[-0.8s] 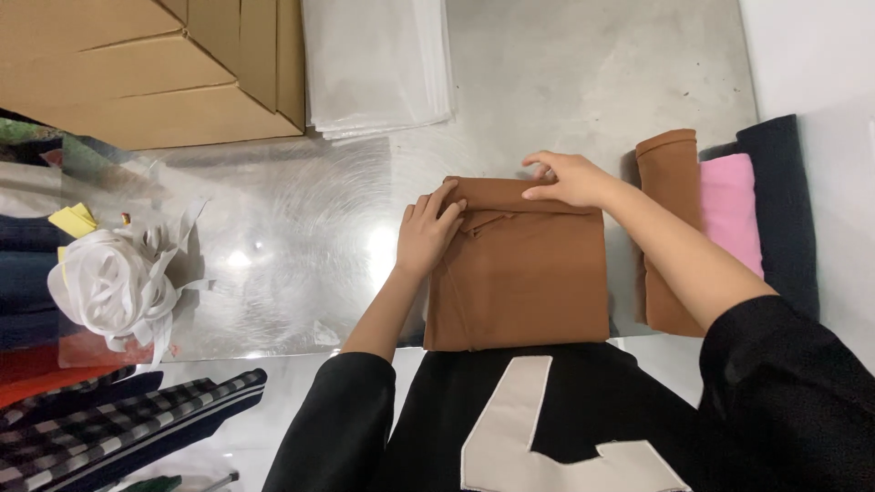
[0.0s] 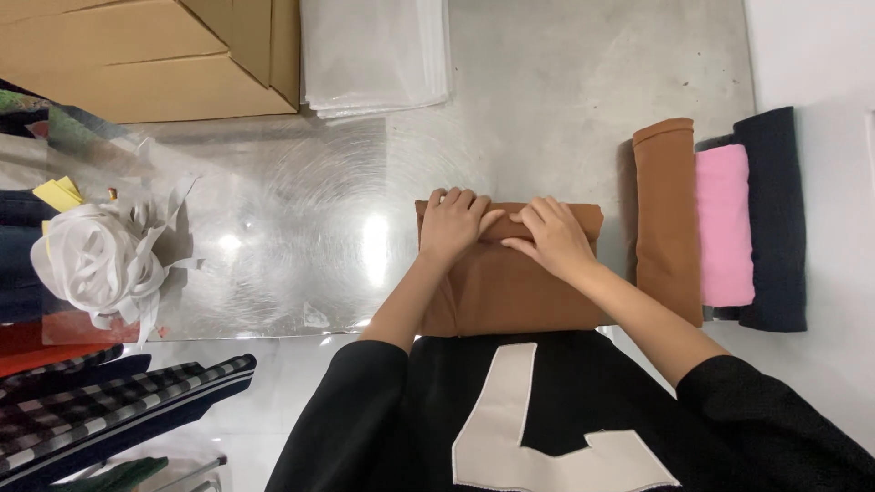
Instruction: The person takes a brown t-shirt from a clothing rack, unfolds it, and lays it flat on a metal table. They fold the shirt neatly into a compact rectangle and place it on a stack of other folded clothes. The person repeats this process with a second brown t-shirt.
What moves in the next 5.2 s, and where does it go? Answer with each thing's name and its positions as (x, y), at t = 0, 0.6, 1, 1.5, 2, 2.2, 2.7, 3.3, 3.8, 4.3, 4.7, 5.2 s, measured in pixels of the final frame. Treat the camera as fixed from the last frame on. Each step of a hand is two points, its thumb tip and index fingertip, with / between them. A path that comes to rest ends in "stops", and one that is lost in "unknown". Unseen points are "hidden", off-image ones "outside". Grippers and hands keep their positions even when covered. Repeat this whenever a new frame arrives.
brown t-shirt: (509, 265) (508, 244) (507, 248) (506, 261) (511, 273) (507, 283) (510, 298) (501, 325) (503, 274) (501, 231) (510, 236) (492, 256)
left hand: (499, 213)/(484, 202) (487, 182)/(479, 147) (483, 192)/(483, 173) (482, 226)/(485, 177) (490, 254)/(473, 217) (474, 267)/(450, 223) (451, 291)/(453, 269) (456, 326)/(455, 298) (452, 286)/(446, 246) (447, 248)/(446, 204) (444, 242)/(461, 218) (454, 299)/(459, 271)
right hand: (513, 241)/(518, 218) (523, 179)/(516, 149) (505, 185)/(511, 159) (512, 220)/(502, 187) (517, 244)/(513, 210) (521, 254)/(515, 224) (516, 281)/(514, 239) (521, 337)/(515, 313) (552, 326)/(558, 295) (538, 262)/(553, 230) (552, 267)/(565, 240) (496, 268)/(506, 225)

